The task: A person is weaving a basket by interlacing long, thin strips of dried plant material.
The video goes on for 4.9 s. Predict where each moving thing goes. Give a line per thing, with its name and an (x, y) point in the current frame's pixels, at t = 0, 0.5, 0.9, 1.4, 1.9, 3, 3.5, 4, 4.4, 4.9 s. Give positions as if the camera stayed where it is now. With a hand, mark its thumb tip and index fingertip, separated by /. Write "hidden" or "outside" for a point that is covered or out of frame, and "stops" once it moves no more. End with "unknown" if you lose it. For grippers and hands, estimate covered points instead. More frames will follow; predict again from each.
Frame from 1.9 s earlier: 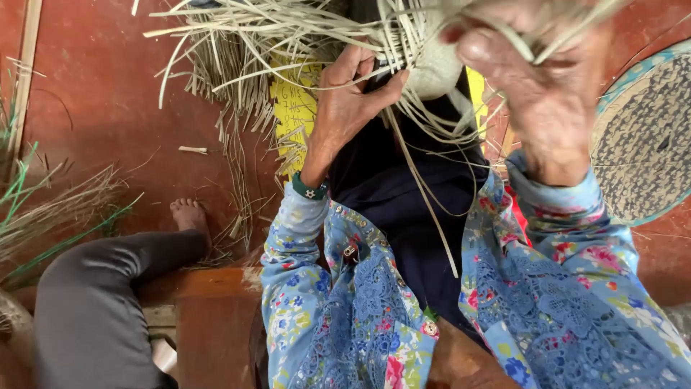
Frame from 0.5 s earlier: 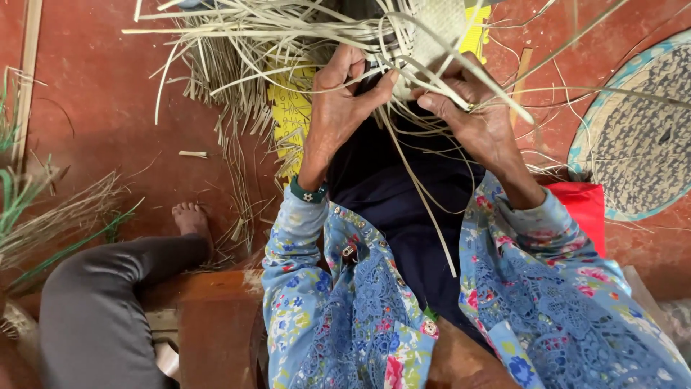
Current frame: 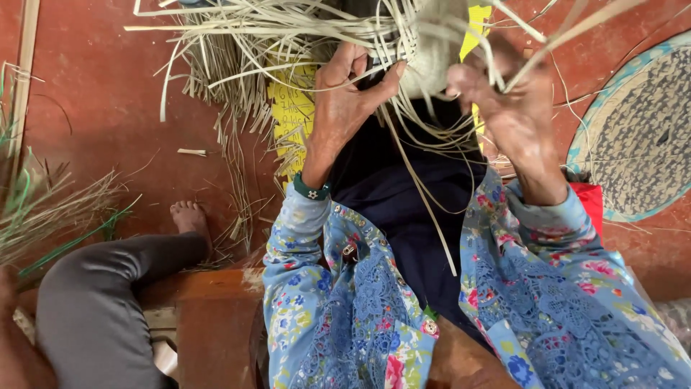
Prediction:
left hand: (399, 68)/(361, 75) (405, 70)/(373, 67) (404, 71)/(364, 73) (412, 77)/(360, 77) (398, 69)/(358, 72) (398, 70)/(391, 60) (409, 66)/(389, 50) (408, 70)/(364, 62) (404, 69)/(389, 62) (405, 60)/(362, 41)
right hand: (450, 68)/(454, 27) (528, 119)/(553, 88) (444, 93)/(448, 75) (453, 86)/(440, 62) (399, 39)/(397, 48) (411, 69)/(416, 62) (412, 97)/(412, 86) (580, 34)/(503, 42) (417, 66)/(404, 50) (457, 114)/(465, 99)

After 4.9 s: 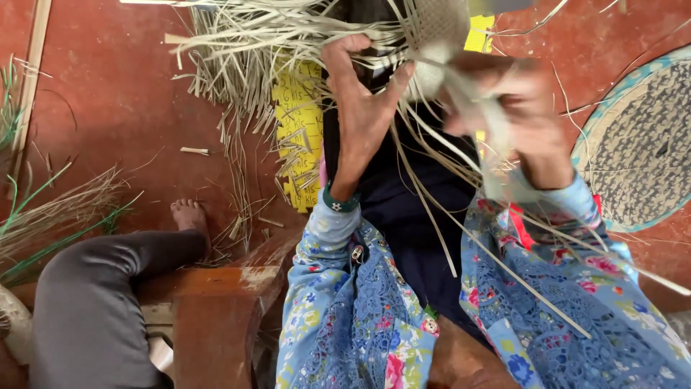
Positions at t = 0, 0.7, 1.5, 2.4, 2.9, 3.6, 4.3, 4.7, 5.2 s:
left hand: (407, 65)/(367, 47) (387, 81)/(352, 39) (379, 91)/(367, 80) (388, 84)/(373, 77) (388, 82)/(364, 88) (392, 85)/(364, 84) (391, 75)/(362, 85) stops
right hand: (457, 119)/(465, 105) (429, 82)/(412, 63) (421, 84)/(396, 68) (374, 53)/(381, 41) (382, 51)/(385, 50) (416, 114)/(405, 123) (405, 110)/(405, 117) (401, 63)/(398, 69) (416, 39)/(395, 32)

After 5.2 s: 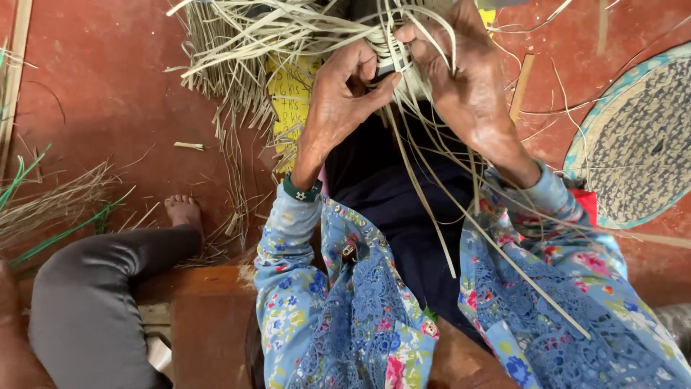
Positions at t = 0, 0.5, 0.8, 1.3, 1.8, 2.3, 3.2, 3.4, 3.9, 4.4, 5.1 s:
left hand: (396, 76)/(364, 83) (398, 75)/(365, 82) (398, 78)/(367, 80) (399, 72)/(363, 74) (401, 71)/(367, 71) (396, 71)/(365, 72) (398, 74)/(373, 58) (397, 69)/(375, 46) (399, 69)/(374, 45) (408, 71)/(376, 46) (408, 65)/(367, 39)
right hand: (419, 38)/(398, 31) (396, 64)/(401, 56) (392, 54)/(399, 56) (425, 96)/(418, 96) (465, 115)/(446, 120) (404, 102)/(404, 100) (422, 37)/(398, 27) (429, 56)/(421, 21) (419, 36)/(416, 31) (432, 84)/(429, 85) (409, 91)/(433, 68)

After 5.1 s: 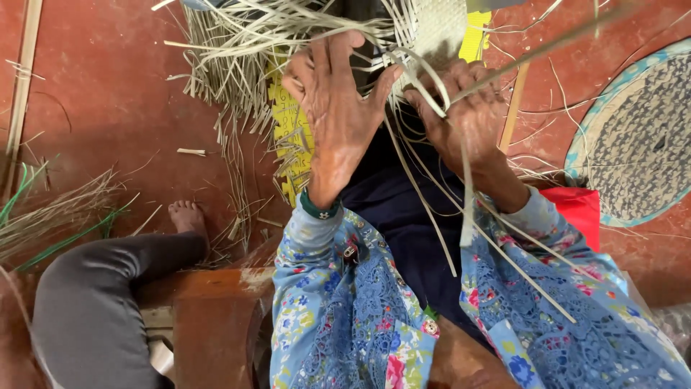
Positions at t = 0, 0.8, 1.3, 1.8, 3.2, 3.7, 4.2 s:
left hand: (403, 68)/(363, 44) (400, 71)/(377, 35) (402, 70)/(390, 43) (398, 70)/(379, 48) (402, 63)/(384, 53) (403, 58)/(384, 52) (402, 63)/(379, 39)
right hand: (405, 94)/(429, 71) (435, 46)/(424, 49) (429, 58)/(435, 41) (410, 61)/(411, 47) (422, 98)/(415, 106) (436, 98)/(430, 92) (407, 36)/(405, 39)

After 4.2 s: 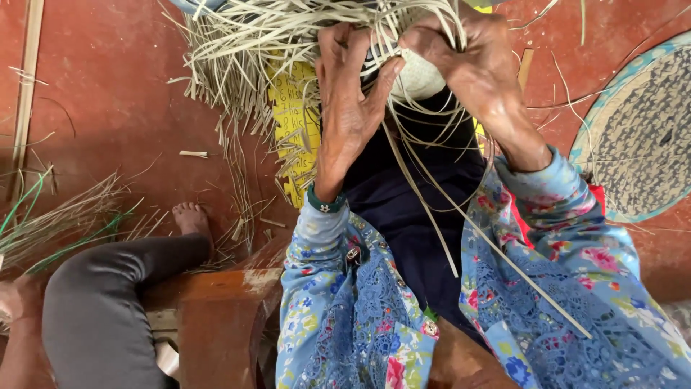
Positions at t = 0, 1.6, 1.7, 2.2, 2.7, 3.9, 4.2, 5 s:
partly woven straw basket: (412, 49) (414, 52) (413, 52) (418, 43) (427, 32) outside outside outside
left hand: (401, 61)/(378, 36) (399, 68)/(373, 49) (396, 74)/(374, 47) (412, 65)/(379, 47) (421, 60)/(395, 25) unknown
right hand: (406, 33)/(403, 36) (407, 41)/(414, 35) (410, 77)/(403, 49) (542, 63)/(623, 8) (513, 155)/(459, 158) (389, 112)/(412, 47) (409, 76)/(452, 18) (410, 98)/(416, 37)

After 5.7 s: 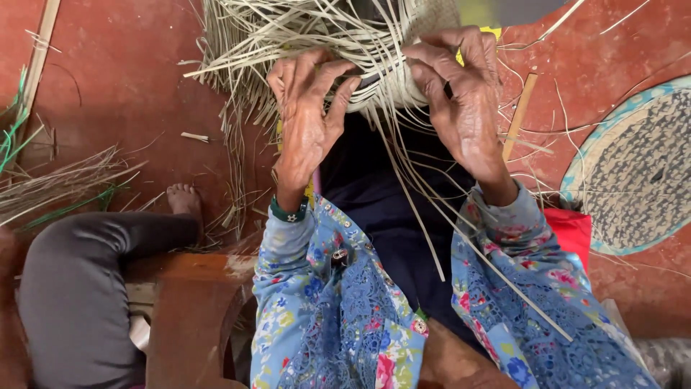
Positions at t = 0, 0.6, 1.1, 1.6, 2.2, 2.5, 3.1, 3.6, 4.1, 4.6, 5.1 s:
partly woven straw basket: (405, 56) (403, 56) (404, 58) (408, 57) (415, 56) (417, 49) (411, 51) (414, 45) (401, 48) (391, 55) (382, 63)
left hand: (359, 83)/(352, 66) (368, 85)/(362, 88) (356, 74)/(358, 80) (362, 78)/(368, 84) (406, 57)/outside (402, 56)/outside (419, 86)/(396, 70) (392, 72)/(390, 75) (391, 68)/(385, 72) (370, 89)/(365, 92) (329, 92)/(326, 95)
right hand: (416, 64)/(403, 50) (432, 56)/(415, 46) (407, 70)/(395, 50) (404, 68)/(399, 61) (418, 49)/(419, 53) (500, 117)/(500, 111) (416, 56)/(404, 56) (405, 59)/(397, 60) (406, 58)/(393, 58) (399, 56)/(393, 64) (395, 49)/(389, 64)

